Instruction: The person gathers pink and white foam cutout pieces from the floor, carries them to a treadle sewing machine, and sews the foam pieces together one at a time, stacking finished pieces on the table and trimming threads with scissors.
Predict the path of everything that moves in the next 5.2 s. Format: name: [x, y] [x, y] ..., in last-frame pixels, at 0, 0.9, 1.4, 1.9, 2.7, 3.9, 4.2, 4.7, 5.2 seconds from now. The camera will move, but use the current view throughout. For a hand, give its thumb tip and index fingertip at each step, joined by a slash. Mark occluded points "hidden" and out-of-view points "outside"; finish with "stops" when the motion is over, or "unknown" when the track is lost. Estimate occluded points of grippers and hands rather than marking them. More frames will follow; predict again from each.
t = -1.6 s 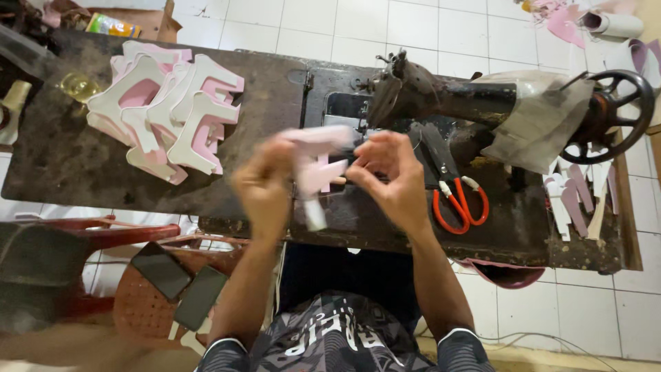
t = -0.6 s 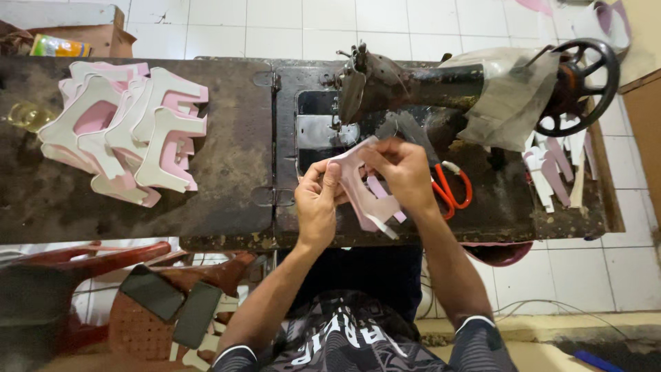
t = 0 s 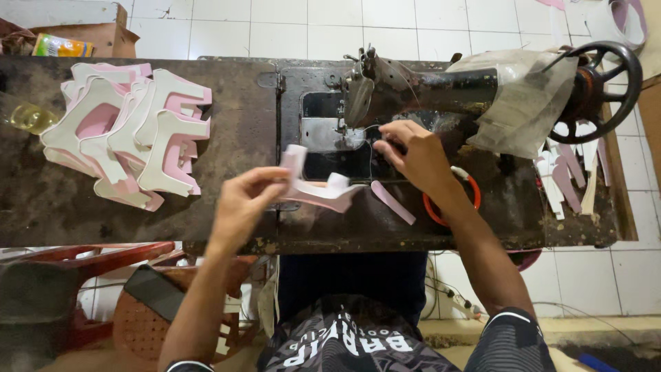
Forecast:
pink and white U-shaped foam cutout: [313, 193] [360, 179] [360, 178] [364, 168] [363, 167] [364, 165] [365, 166] [364, 167] [365, 160]
left hand: [280, 185]/[284, 171] [339, 180]/[341, 166] [338, 180]/[341, 167] [344, 167]/[343, 154] [344, 166]/[343, 154] [343, 163]/[343, 153] [343, 165]/[343, 154] [342, 167]/[342, 157] [341, 161]/[341, 150]
right hand: [375, 142]/[380, 128] [353, 164]/[349, 146] [352, 163]/[350, 143] [381, 73]/[362, 58] [360, 140]/[361, 136] [370, 133]/[373, 129] [373, 129]/[367, 119] [367, 125]/[369, 99] [383, 123]/[383, 119]

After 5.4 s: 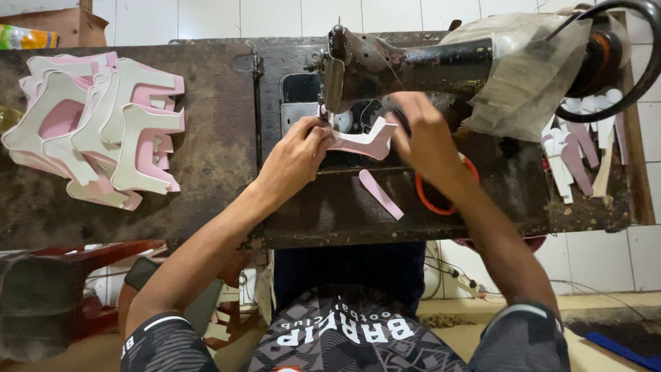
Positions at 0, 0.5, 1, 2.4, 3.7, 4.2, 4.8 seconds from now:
pink and white U-shaped foam cutout: [353, 144] [353, 141] [355, 123] [350, 141] [350, 135] [341, 144] [335, 142]
narrow pink foam strip: [380, 194] [373, 192] [424, 203] stops
left hand: [328, 146]/[326, 136] [326, 144]/[325, 133] [332, 136]/[335, 117] [350, 162]/[354, 141] [348, 162]/[351, 139] [333, 163]/[339, 143] [321, 151]/[327, 140]
right hand: [396, 122]/[397, 103] [369, 211]/[370, 184] [353, 145]/[350, 124] [379, 96]/[378, 86] [375, 105]/[372, 104] [373, 106]/[365, 101] [363, 115]/[370, 113]

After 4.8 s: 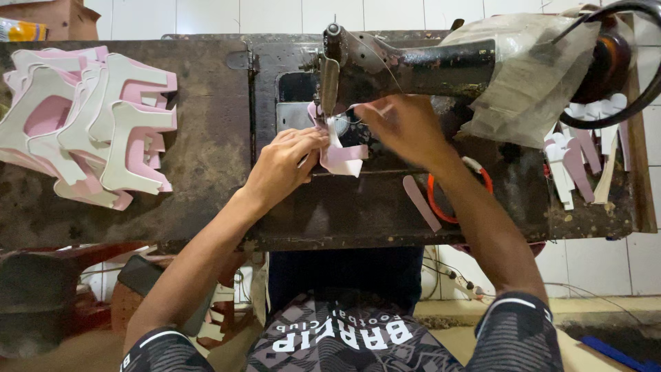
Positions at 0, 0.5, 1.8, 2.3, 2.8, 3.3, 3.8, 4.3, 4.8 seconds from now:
pink and white U-shaped foam cutout: [332, 143] [326, 136] [327, 133] [328, 129] [331, 130] [337, 118] [348, 110] [343, 113] [321, 121]
left hand: [317, 152]/[323, 140] [332, 176]/[333, 156] [327, 175]/[334, 157] [325, 161]/[334, 145] [321, 149]/[329, 139] [308, 139]/[320, 132] [314, 142]/[316, 131] [315, 137]/[311, 110] [314, 127]/[313, 109]
right hand: [361, 116]/[368, 113] [360, 178]/[351, 169] [358, 168]/[356, 159] [360, 159]/[352, 149] [358, 157]/[351, 147] [356, 163]/[339, 148] [346, 166]/[329, 149] [361, 100]/[357, 75] [367, 99]/[358, 94]

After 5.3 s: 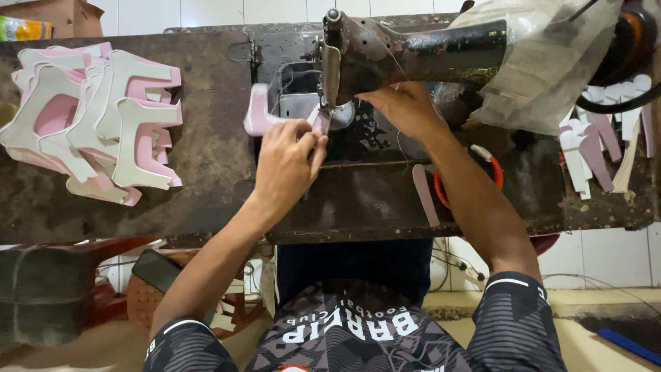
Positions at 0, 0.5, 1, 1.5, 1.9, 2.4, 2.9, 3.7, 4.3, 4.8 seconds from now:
pink and white U-shaped foam cutout: [277, 123] [292, 129] [290, 105] [286, 88] [293, 92] [291, 85] [306, 139] [309, 128] [313, 118] [313, 117]
narrow pink foam strip: [424, 194] [424, 194] [424, 194] [424, 194] [424, 194] [424, 194] [424, 194] [385, 139] [361, 115] [361, 114]
left hand: [325, 143]/[317, 139] [335, 135]/[318, 117] [324, 122]/[309, 104] [319, 113]/[309, 100] [276, 82]/[265, 63] [271, 76]/[259, 60] [282, 158]/[266, 128] [330, 147]/[332, 124] [324, 150]/[319, 140] [323, 146]/[324, 128]
right hand: [374, 83]/[364, 95] [375, 86]/[365, 88] [366, 107]/[370, 100] [652, 17]/outside outside [378, 98]/[380, 90] [404, 143]/[409, 136] [396, 134]/[394, 129] [357, 116]/[359, 116] [354, 114]/[357, 112]

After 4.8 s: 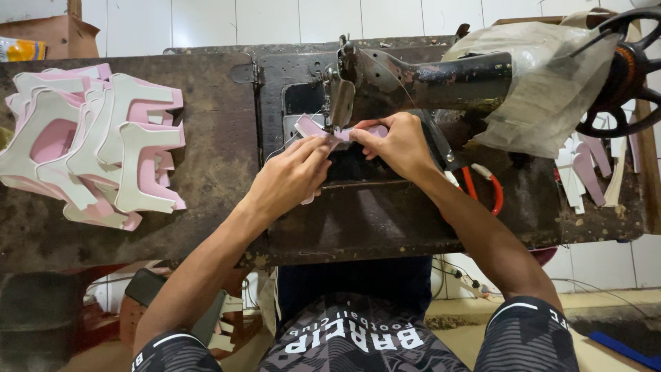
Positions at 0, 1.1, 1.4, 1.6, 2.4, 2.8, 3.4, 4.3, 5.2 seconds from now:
pink and white U-shaped foam cutout: [316, 136] [311, 131] [311, 125] [312, 125] [308, 122] [307, 119] [309, 117] [361, 161] [361, 158]
narrow pink foam strip: [364, 133] [359, 131] [359, 131] [359, 131] [350, 131] [351, 130] [349, 129] [320, 151] hidden
left hand: [326, 165]/[327, 148] [325, 164]/[329, 137] [319, 157]/[322, 144] [318, 158]/[324, 140] [322, 151]/[325, 138] [322, 149]/[327, 135] [320, 150]/[324, 137] [328, 157]/[322, 140] [323, 151]/[323, 141]
right hand: [355, 132]/[357, 130] [596, 141]/[607, 139] [375, 93]/[375, 82] [350, 65]/[345, 49] [362, 140]/[352, 131] [360, 138]/[350, 130] [360, 138]/[349, 129] [376, 79]/[374, 22] [369, 107]/[367, 90]

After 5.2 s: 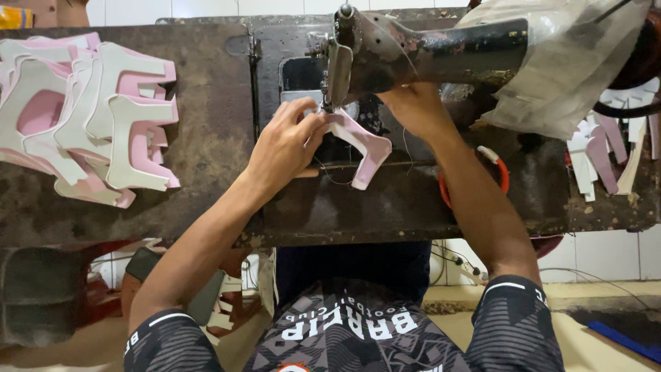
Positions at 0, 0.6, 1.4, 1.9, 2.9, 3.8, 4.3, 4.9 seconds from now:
pink and white U-shaped foam cutout: [362, 138] [364, 131] [363, 131] [347, 112] [343, 114] [343, 112] [303, 78] [302, 79]
narrow pink foam strip: hidden hidden hidden [283, 90] hidden hidden [330, 147] [331, 145]
left hand: [323, 130]/[322, 120] [327, 126]/[324, 118] [327, 126]/[322, 117] [322, 116]/[319, 102] [320, 112]/[318, 105] [319, 112]/[308, 105] [329, 128]/[318, 91] [329, 127]/[320, 94]
right hand: [372, 85]/[370, 66] [373, 82]/[369, 70] [378, 76]/[373, 53] [368, 86]/[381, 13] [369, 85]/[373, 98] [372, 87]/[370, 90] [361, 77]/[358, 64] [367, 99]/[368, 91]

